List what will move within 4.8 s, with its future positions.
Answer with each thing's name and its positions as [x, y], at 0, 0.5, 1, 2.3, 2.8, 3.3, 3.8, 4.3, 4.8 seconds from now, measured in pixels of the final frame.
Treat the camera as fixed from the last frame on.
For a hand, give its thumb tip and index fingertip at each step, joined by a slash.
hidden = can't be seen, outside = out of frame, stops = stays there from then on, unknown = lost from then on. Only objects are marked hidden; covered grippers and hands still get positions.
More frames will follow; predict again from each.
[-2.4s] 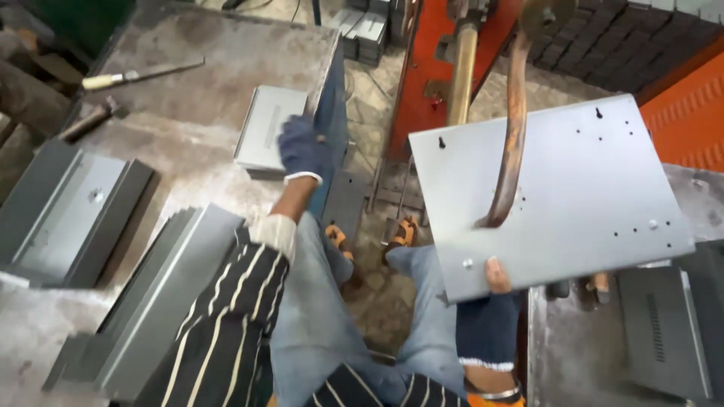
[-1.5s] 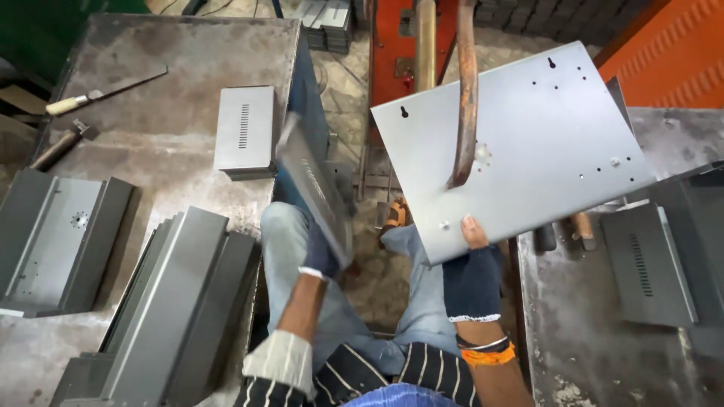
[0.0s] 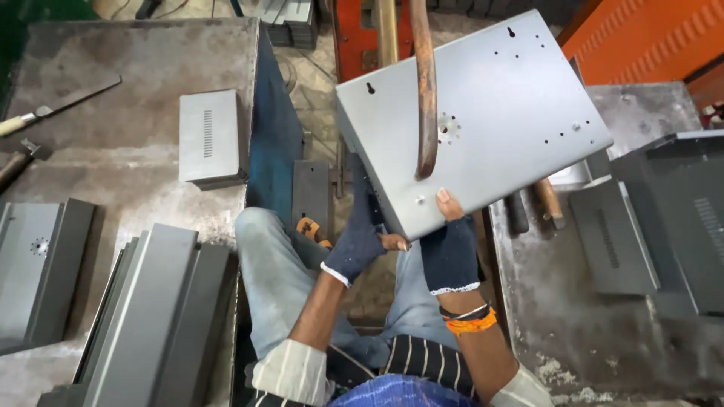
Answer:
large gray sheet-metal enclosure: [473, 122] [484, 93] [480, 95] [464, 120] [461, 111] [461, 114] [474, 101] [453, 103] [427, 103]
small vented metal end panel: [366, 170] [372, 134] [370, 133] [442, 211] [446, 203] [451, 206] [466, 199] [442, 199] [411, 200]
left hand: [409, 243]/[363, 161] [411, 212]/[363, 122] [411, 209]/[357, 129] [375, 180]/[387, 157] [377, 176]/[386, 159] [379, 187]/[385, 171] [399, 192]/[399, 164] [372, 184]/[367, 157] [337, 184]/[336, 164]
right hand: [447, 200]/[439, 188] [441, 172]/[441, 155] [446, 161]/[437, 147] [528, 165]/[505, 147] [528, 156]/[509, 150] [528, 161]/[505, 154] [546, 140]/[529, 135] [530, 144]/[520, 143] [492, 151]/[475, 145]

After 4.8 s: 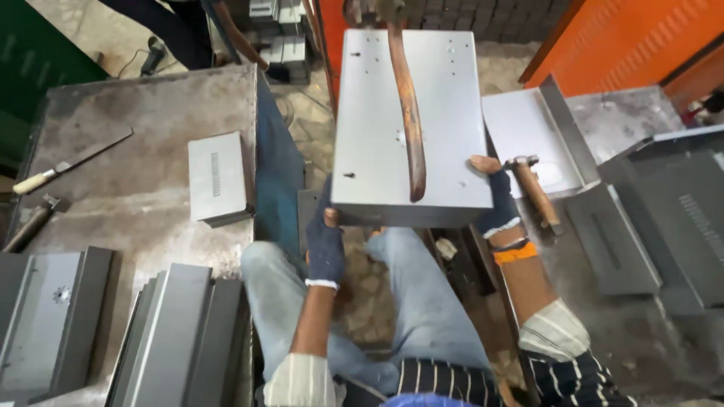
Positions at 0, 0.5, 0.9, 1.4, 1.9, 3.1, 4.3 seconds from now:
large gray sheet-metal enclosure: [409, 124] [375, 125] [371, 120] [428, 178] [475, 164] [485, 167] [498, 166]
small vented metal end panel: [405, 216] [369, 214] [363, 210] [360, 186] [385, 209] [388, 218] [394, 224]
left hand: [332, 207]/[331, 188] [296, 208]/[307, 217] [291, 202]/[304, 210] [364, 177]/[335, 177] [395, 185]/[372, 147] [395, 212]/[378, 168] [347, 179]/[388, 170]
right hand: [475, 162]/[460, 158] [434, 162]/[420, 154] [441, 160]/[426, 154] [463, 182]/[485, 159] [422, 140]/[444, 150] [425, 158]/[447, 170] [428, 154]/[443, 155]

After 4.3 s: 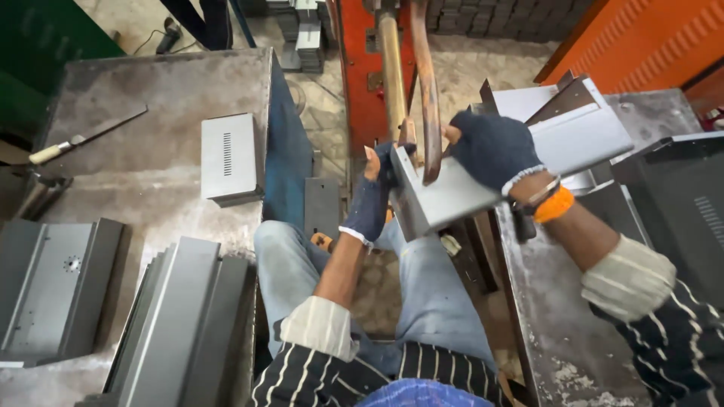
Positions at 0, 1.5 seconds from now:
large gray sheet-metal enclosure: [515, 153] [315, 138]
left hand: [364, 154]/[404, 150] [380, 120]/[362, 128]
right hand: [447, 134]/[461, 137] [414, 191]/[432, 143]

